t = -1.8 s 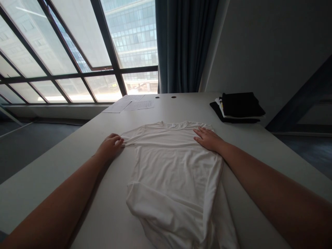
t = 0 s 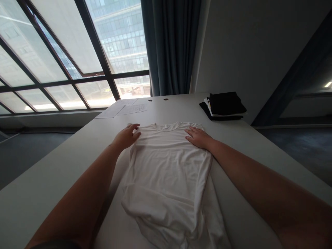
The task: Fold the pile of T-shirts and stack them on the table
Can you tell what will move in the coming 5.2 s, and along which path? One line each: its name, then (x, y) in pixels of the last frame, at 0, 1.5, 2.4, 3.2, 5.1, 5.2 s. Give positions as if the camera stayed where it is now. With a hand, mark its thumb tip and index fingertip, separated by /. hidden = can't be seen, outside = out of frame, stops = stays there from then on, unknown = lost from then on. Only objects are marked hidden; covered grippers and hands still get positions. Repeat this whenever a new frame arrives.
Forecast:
white T-shirt: (167, 174) (168, 160) (166, 157) (169, 163) (167, 166) (166, 166)
left hand: (139, 133)/(139, 126) (149, 129)/(148, 124) (148, 183)/(151, 186) (140, 228)/(149, 205) (114, 196)/(115, 200) (118, 202)/(115, 207)
right hand: (185, 137)/(185, 129) (187, 125)/(189, 121) (196, 178)/(193, 182) (216, 217)/(208, 214) (214, 225)/(219, 228) (214, 224)/(219, 228)

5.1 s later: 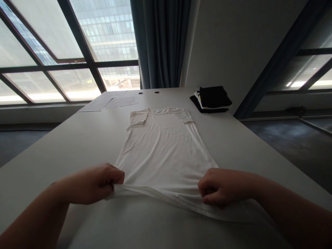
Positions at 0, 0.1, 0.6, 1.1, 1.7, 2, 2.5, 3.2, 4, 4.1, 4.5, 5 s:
white T-shirt: (163, 156) (163, 156) (166, 161) stops
left hand: (111, 190)/(112, 194) (116, 196)/(113, 201) (133, 161)/(133, 148) (142, 137)/(139, 130) (129, 141)/(125, 135) (124, 140)/(123, 142) (126, 142)/(122, 143) (127, 142)/(130, 141) (119, 141)/(118, 143) (116, 142)/(115, 144) (125, 145)/(122, 147) (142, 152)/(142, 142)
right hand: (208, 203)/(213, 205) (208, 203)/(212, 206) (222, 218)/(221, 218) (183, 135)/(180, 132) unknown

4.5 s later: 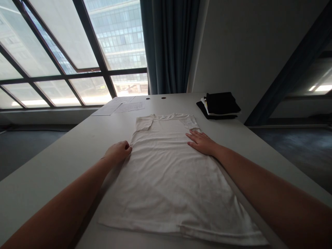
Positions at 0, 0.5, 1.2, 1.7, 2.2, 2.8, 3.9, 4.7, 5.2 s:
white T-shirt: (169, 168) (169, 166) (167, 172) (169, 174) (169, 175) (171, 168) (171, 166) (170, 162) (169, 164)
left hand: (130, 148)/(127, 150) (146, 156)/(146, 147) (129, 210)/(139, 190) (147, 196)/(148, 181) (143, 204)/(152, 186) (159, 125)/(157, 120) unknown
right hand: (188, 142)/(186, 134) (181, 149)/(177, 139) (186, 195)/(177, 173) (198, 202)/(188, 177) (189, 198)/(182, 175) (180, 125)/(179, 120) (189, 124)/(189, 120) (183, 126)/(179, 123) (182, 127)/(179, 122)

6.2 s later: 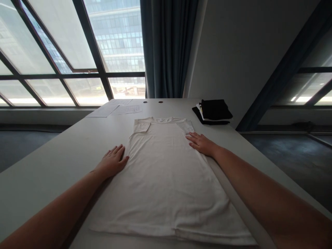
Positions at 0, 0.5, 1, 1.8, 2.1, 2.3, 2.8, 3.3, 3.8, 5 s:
white T-shirt: (166, 170) (161, 171) (151, 167) (154, 173) (149, 171) (150, 172) (165, 175) (171, 174) (169, 170) (174, 166)
left hand: (127, 156)/(124, 148) (120, 176)/(121, 172) (114, 189)/(121, 178) (103, 218)/(106, 204) (95, 229)/(90, 230) (91, 227)/(77, 236) (119, 242)/(126, 233) (152, 216)/(157, 189) (149, 224)/(157, 191) (244, 243)/(252, 243)
right hand: (189, 143)/(186, 137) (190, 147)/(186, 143) (138, 127)/(140, 126) (136, 124)/(138, 125) (132, 125)/(135, 120) (134, 123)/(133, 122) (156, 121)/(155, 121) (156, 127)/(158, 123) (146, 127)/(150, 121) (189, 124)/(188, 125)

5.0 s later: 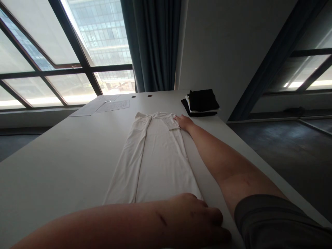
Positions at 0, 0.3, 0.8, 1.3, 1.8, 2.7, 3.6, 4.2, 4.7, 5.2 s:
white T-shirt: (157, 163) (157, 163) (144, 169) (145, 171) (134, 174) (136, 176) (142, 169) (142, 172) (150, 179) (152, 183)
left hand: (213, 239)/(222, 237) outside/(210, 248) (135, 242)/outside outside/(141, 239) outside/(105, 246) (89, 238)/(108, 232) (114, 189)/(118, 177) (119, 202)/(130, 183) (131, 146)/(136, 141) (136, 125)/(134, 126)
right hand: (175, 117)/(175, 119) (176, 113)/(175, 117) (152, 113)/(151, 115) (149, 123)/(150, 118) (145, 248)/(153, 230) (168, 244)/(151, 229) (172, 191)/(171, 186) (160, 214)/(152, 187) (160, 146)/(159, 139) (160, 122)/(164, 120)

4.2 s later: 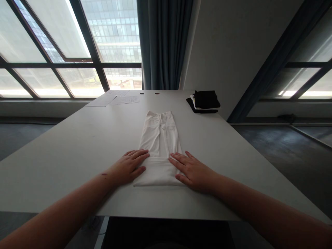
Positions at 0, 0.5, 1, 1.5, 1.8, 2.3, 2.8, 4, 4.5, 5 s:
white T-shirt: (160, 149) (162, 159) (161, 166) (160, 165) (160, 163) (162, 164) (162, 164) (162, 162) (162, 157) (163, 155)
left hand: (144, 167)/(150, 157) (147, 132)/(150, 129) (149, 116)/(146, 118) (148, 116)/(146, 117) (147, 113)/(146, 114) (141, 134)/(142, 135) (142, 136)/(144, 136) (151, 137)/(151, 132) (152, 187)/(158, 184) (143, 170)/(149, 174)
right hand: (175, 177)/(167, 160) (171, 133)/(169, 128) (169, 116)/(172, 114) (169, 116)/(169, 113) (168, 114)/(168, 110) (176, 132)/(173, 132) (180, 136)/(175, 138) (172, 135)/(169, 129) (185, 181)/(179, 184) (190, 171)/(191, 176)

